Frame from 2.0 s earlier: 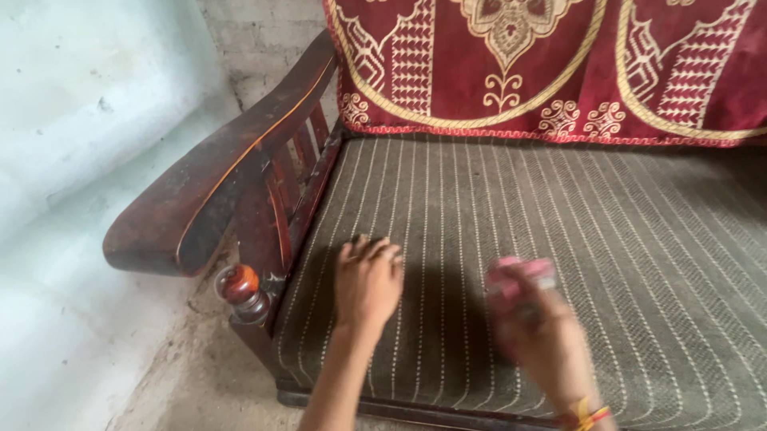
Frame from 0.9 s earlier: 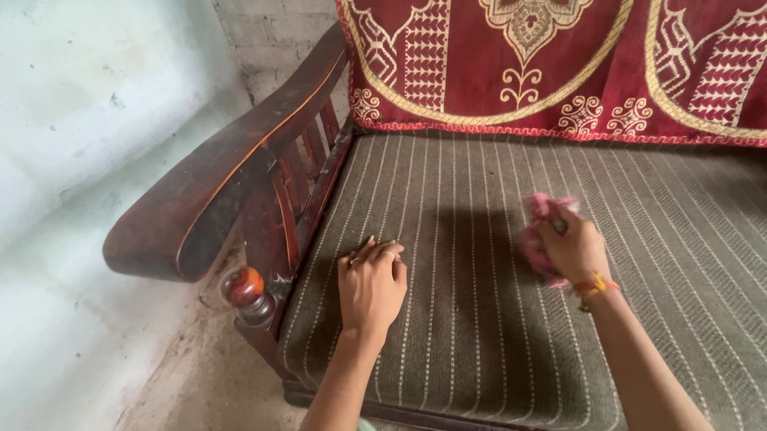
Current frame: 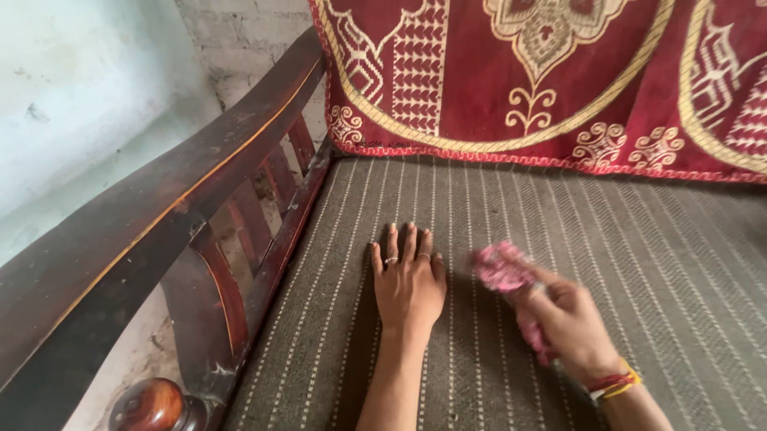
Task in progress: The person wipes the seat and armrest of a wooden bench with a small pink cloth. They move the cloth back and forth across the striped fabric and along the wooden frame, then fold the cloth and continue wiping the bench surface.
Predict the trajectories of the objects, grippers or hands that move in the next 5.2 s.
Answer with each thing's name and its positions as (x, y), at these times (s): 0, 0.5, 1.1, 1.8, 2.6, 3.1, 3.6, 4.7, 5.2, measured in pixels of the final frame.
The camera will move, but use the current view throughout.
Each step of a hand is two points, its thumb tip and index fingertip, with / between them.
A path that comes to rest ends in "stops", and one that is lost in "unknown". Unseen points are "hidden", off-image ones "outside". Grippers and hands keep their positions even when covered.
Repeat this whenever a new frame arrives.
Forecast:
small pink cloth: (509, 280) (473, 272) (473, 237) (530, 195) (457, 205) (408, 155) (369, 152) (321, 171) (387, 208)
left hand: (436, 256)/(423, 230) (433, 255)/(422, 229) (401, 245)/(401, 216) (402, 213)/(383, 188) (413, 222)/(396, 198) (396, 210)/(367, 188) (387, 226)/(360, 197) (394, 216)/(387, 215) (401, 310)/(372, 278)
right hand: (529, 294)/(514, 268) (483, 265)/(461, 249) (496, 244)/(478, 215) (525, 218)/(519, 180) (465, 203)/(453, 191) (409, 174)/(395, 152) (369, 156)/(344, 143) (330, 211)/(312, 201) (385, 197)/(372, 201)

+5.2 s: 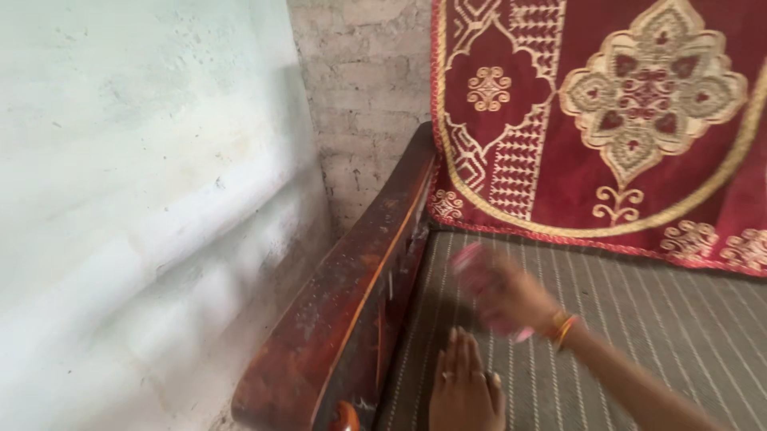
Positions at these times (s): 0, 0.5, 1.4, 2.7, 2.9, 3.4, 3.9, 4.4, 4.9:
small pink cloth: (484, 285) (529, 323) (438, 317) (688, 362) (596, 376) (588, 411) outside outside outside
left hand: (494, 382)/(466, 347) (491, 377)/(460, 334) (496, 376)/(467, 333) (484, 376)/(470, 345) (484, 377)/(470, 346) (482, 377)/(467, 346) (478, 367)/(464, 332) (476, 368)/(459, 335) (468, 394)/(460, 361)
right hand: (485, 276)/(469, 276) (543, 314)/(527, 294) (456, 310)/(432, 291) (671, 385)/(681, 353) (600, 394)/(572, 366) outside/(605, 407) outside/(576, 415) outside/(581, 430) outside

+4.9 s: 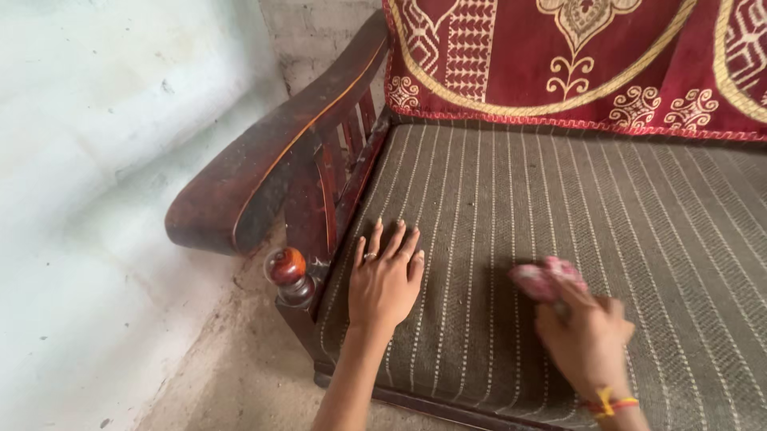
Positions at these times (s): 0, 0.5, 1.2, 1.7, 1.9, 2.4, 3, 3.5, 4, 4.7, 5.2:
small pink cloth: (548, 281) (537, 216) (447, 241) (428, 233) (449, 189) (406, 186) (409, 218) (479, 231) (429, 227) (437, 278) (409, 255)
left hand: (418, 254)/(412, 231) (418, 257)/(400, 229) (413, 261)/(398, 243) (416, 259)/(399, 234) (415, 256)/(402, 232) (412, 253)/(387, 212) (413, 247)/(388, 210) (392, 242)/(387, 221) (359, 268)/(358, 243) (353, 283)/(345, 244) (337, 267)/(355, 233)
right hand: (549, 309)/(553, 272) (524, 221)/(526, 207) (461, 235)/(426, 218) (442, 229)/(409, 215) (442, 184)/(425, 168) (411, 189)/(394, 165) (406, 238)/(390, 225) (490, 253)/(468, 223) (439, 243)/(418, 204) (377, 294)/(361, 285) (420, 275)/(392, 255)

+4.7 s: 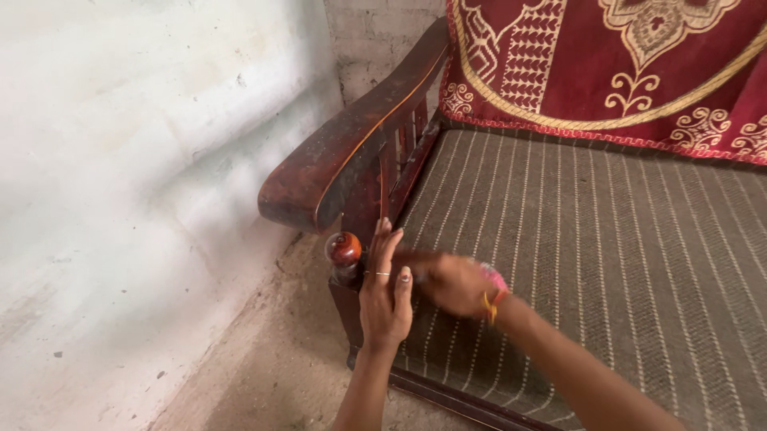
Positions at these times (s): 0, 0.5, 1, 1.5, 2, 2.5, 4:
small pink cloth: (479, 275) (455, 249) (439, 273) (463, 275) (473, 257) (469, 267) (709, 343)
left hand: (402, 269)/(396, 231) (388, 251)/(405, 222) (370, 228)/(402, 211) (366, 227)/(402, 207) (399, 235)/(416, 220) (428, 265)/(420, 240) (641, 334)/(656, 237)
right hand: (418, 284)/(403, 274) (465, 270)/(439, 247) (444, 286)/(414, 275) (433, 284)/(402, 277) (467, 259)/(445, 220) (466, 288)/(436, 256) (705, 271)/(726, 217)

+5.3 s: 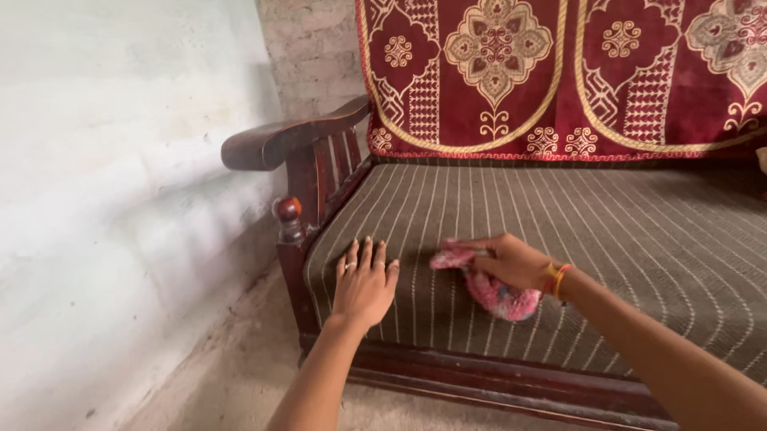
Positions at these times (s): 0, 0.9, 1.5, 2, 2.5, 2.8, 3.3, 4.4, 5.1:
small pink cloth: (489, 285) (409, 251) (369, 282) (390, 296) (375, 312) (371, 281) (420, 321) (330, 267) (376, 319)
left hand: (394, 262)/(380, 242) (324, 252)/(338, 230) (291, 292)/(302, 254) (285, 297)/(296, 263) (290, 302)/(283, 272) (321, 292)/(318, 259) (374, 302)/(375, 265) (319, 310)/(297, 287) (319, 314)/(306, 286)
right hand: (475, 263)/(454, 246) (405, 274)/(381, 256) (354, 306)/(320, 304) (377, 319)/(359, 323) (343, 334)/(329, 328) (385, 298)/(376, 290) (446, 366)/(413, 344) (358, 304)/(327, 277) (353, 334)/(329, 321)

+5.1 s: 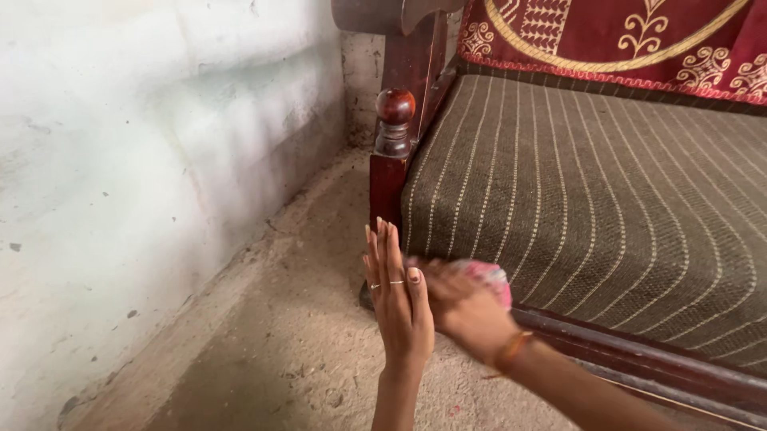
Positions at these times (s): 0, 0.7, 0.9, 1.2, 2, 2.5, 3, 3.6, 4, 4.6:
small pink cloth: (473, 279) (552, 247) (729, 234) (665, 247) (634, 266) (544, 301) (491, 272) (508, 272) (541, 251) (560, 289)
left hand: (412, 267)/(388, 225) (527, 235)/(503, 189) (538, 239)/(520, 198) (537, 239)/(517, 202) (559, 258)/(539, 206) (448, 262)/(423, 220) (427, 276)/(396, 243) (466, 292)/(434, 250) (467, 292)/(438, 250) (481, 301)/(460, 258)
right hand: (439, 292)/(409, 273) (554, 244)/(528, 212) (696, 232)/(673, 188) (671, 267)/(654, 224) (636, 310)/(632, 266) (492, 325)/(464, 312) (455, 265)/(435, 241) (509, 280)/(465, 264) (550, 261)/(533, 234) (557, 281)/(529, 270)

